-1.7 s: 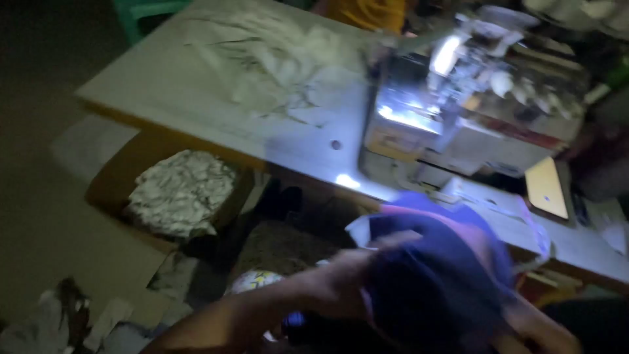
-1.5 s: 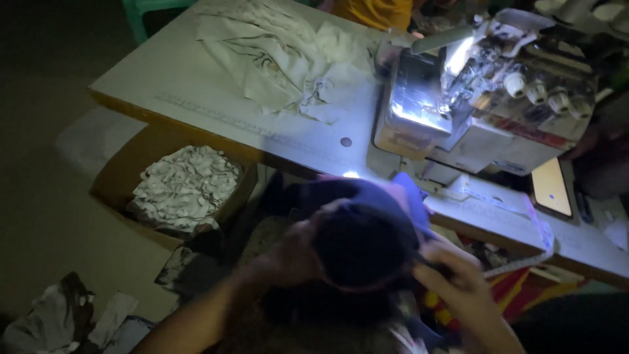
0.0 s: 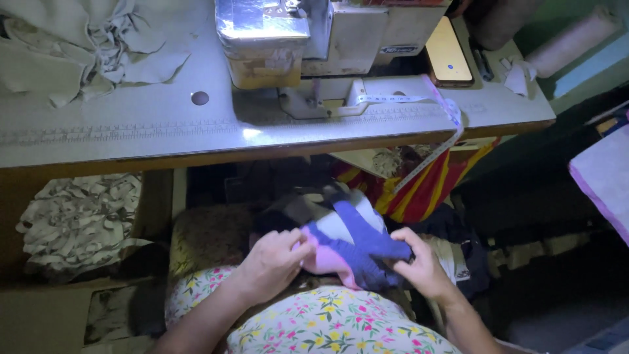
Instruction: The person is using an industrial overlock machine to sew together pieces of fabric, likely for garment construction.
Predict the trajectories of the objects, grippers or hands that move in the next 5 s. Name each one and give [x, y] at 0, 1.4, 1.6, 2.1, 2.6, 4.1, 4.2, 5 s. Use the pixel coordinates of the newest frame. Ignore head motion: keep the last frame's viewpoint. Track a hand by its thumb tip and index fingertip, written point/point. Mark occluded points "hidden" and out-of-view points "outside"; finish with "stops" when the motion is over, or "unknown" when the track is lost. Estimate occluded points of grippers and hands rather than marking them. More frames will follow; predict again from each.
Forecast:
bundle of navy, pink and pale fabric strips: [334, 241] [339, 251] [344, 247] [336, 248] [340, 252] [329, 243] [331, 236] [327, 256]
bunch of white printed fabric strips: hidden [379, 228] [386, 230] [386, 230] [401, 244] [352, 274] [331, 308] [384, 263]
left hand: [293, 262]/[309, 251] [339, 245]/[340, 233] [349, 241]/[358, 218] [348, 217]/[355, 207] [352, 233]/[361, 210] [351, 246]/[347, 234] [367, 259]/[364, 251] [280, 260]/[300, 247]
right hand: [389, 261]/[388, 242] [453, 253]/[453, 251] [432, 281]/[430, 276] [367, 275]/[372, 260] [402, 284]/[397, 270] [353, 288]/[335, 258] [337, 308]/[315, 272] [393, 288]/[408, 292]

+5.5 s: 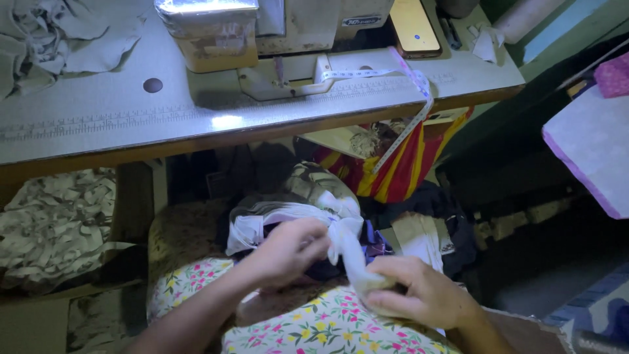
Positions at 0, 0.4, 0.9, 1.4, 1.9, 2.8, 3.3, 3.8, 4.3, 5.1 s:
bundle of navy, pink and pale fabric strips: [305, 236] [303, 236] [301, 244] [297, 249] [275, 277] stops
bunch of white printed fabric strips: [349, 251] [317, 245] [299, 244] [308, 250] [295, 259] [284, 258] [296, 234] [296, 224] [306, 217] [316, 215]
left hand: [329, 241]/[316, 253] [295, 250]/[297, 263] [285, 273]/[298, 259] [276, 297]/[282, 290] [290, 256]/[283, 263] [289, 223]/[297, 228] [300, 234]/[306, 209] [269, 200]/[271, 175] [304, 203]/[300, 173] [284, 189]/[280, 168]
right hand: [368, 299]/[365, 289] [350, 292]/[340, 282] [339, 234]/[325, 219] [378, 267]/[392, 270] [283, 315]/[280, 317] [345, 244]/[327, 229] [332, 203]/[325, 203] [371, 182]/[362, 184] [343, 209]/[342, 199] [411, 175]/[418, 179]

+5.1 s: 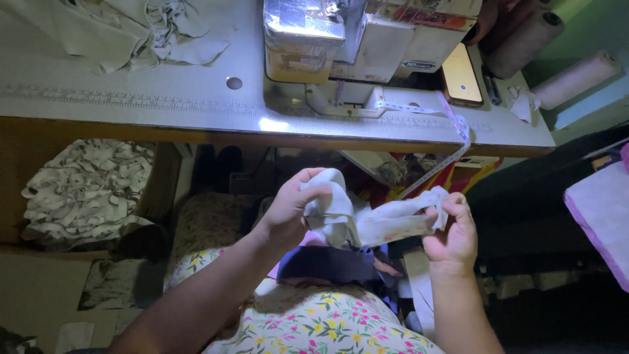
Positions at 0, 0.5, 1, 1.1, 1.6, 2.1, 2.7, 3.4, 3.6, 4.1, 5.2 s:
bundle of navy, pink and pale fabric strips: [324, 260] [324, 260] [324, 260] [324, 260] [324, 260] [324, 260] [324, 260] [324, 260] [331, 243] [333, 246] [335, 249]
bunch of white printed fabric strips: [359, 218] [355, 221] [352, 212] [355, 212] [367, 222] [362, 218] [362, 228] [317, 244] [307, 247] [314, 247] [328, 238]
left hand: [333, 190]/[330, 173] [358, 195]/[357, 180] [360, 194]/[362, 181] [359, 207]/[364, 183] [340, 186]/[345, 179] [361, 194]/[359, 181] [255, 242]/[264, 239] [332, 251]/[338, 231] [324, 256]/[331, 251] [321, 257]/[341, 254] [347, 236]/[356, 227]
right hand: [445, 204]/[451, 208] [384, 219]/[387, 204] [372, 207]/[365, 199] [375, 205]/[369, 197] [428, 191]/[404, 202] [373, 221]/[365, 203] [462, 189]/[455, 193] [376, 195]/[366, 195] [352, 235]/[349, 238] [351, 251]/[347, 250] [368, 241]/[358, 217]

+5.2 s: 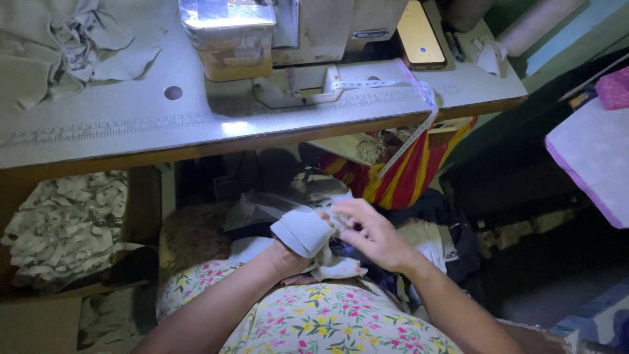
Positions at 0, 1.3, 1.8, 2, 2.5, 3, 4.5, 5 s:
bundle of navy, pink and pale fabric strips: [310, 251] [329, 245] [451, 219] [510, 247] hidden hidden hidden hidden
bunch of white printed fabric strips: [307, 236] [539, 197] [478, 224] [460, 232] [411, 254] [332, 224] [297, 209] [312, 240]
left hand: [328, 229]/[336, 218] [323, 230]/[321, 228] [466, 201]/[474, 200] [495, 233]/[516, 234] [395, 250]/[418, 206] [309, 214]/[321, 193] [305, 226]/[305, 229] [325, 210]/[333, 206]
right hand: [345, 233]/[331, 211] [616, 189]/[626, 179] unknown

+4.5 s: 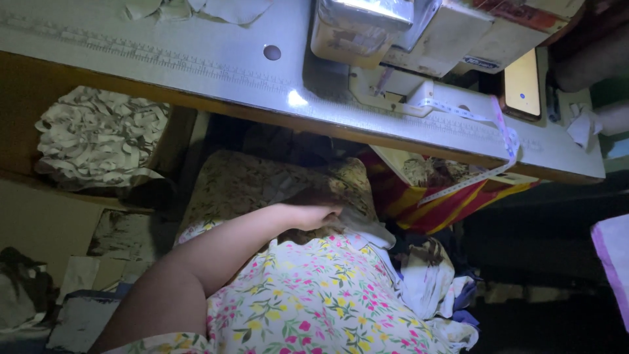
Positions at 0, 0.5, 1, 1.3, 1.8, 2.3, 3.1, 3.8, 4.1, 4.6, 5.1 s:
bunch of white printed fabric strips: [329, 202] [343, 241] [336, 217] stops
single white floral fabric strip: hidden hidden [411, 246] [421, 244] [337, 188] [324, 178] [306, 184] [344, 169] [346, 159] [346, 156] [344, 151]
left hand: [333, 221]/[332, 223] [368, 217]/[375, 215] [370, 250]/[372, 242] [384, 230]/[377, 231] [283, 144]/[316, 145] [201, 84]/[228, 111] [192, 127]/[192, 83] [330, 163]/[345, 146] [338, 150]/[347, 147] [354, 137]/[348, 138] [353, 133]/[349, 132]
right hand: [547, 107]/[521, 79] [404, 246]/[404, 215] [448, 253]/[445, 259] [473, 252]/[462, 260] [422, 231]/[407, 232] [429, 229]/[422, 223] [437, 212]/[432, 197] [384, 168]/[370, 143] [373, 143]/[367, 140] [365, 141]/[356, 141] [366, 132]/[351, 141]

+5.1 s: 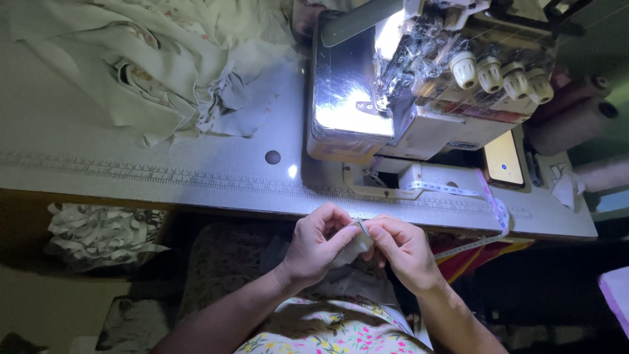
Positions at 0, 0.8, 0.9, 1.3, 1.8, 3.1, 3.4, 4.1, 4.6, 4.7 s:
single white floral fabric strip: [352, 246] [355, 237] [357, 235] [371, 239] [379, 233] [291, 207] [288, 208] [277, 204] [271, 204] [271, 205]
left hand: [358, 228]/[354, 226] [349, 247]/[352, 241] [348, 245]/[351, 243] [351, 262]/[348, 258] [346, 277]/[342, 268] [194, 193]/[177, 166] [193, 190]/[176, 163] [188, 191]/[178, 164] stops
right hand: [370, 228]/[357, 235] [387, 215]/[369, 210] [388, 215]/[370, 210] [406, 214]/[393, 213] [437, 194]/[430, 184] [378, 214]/[374, 205] [378, 212]/[375, 205] [376, 222]/[366, 219] [344, 212]/[343, 205] [341, 206]/[339, 202]

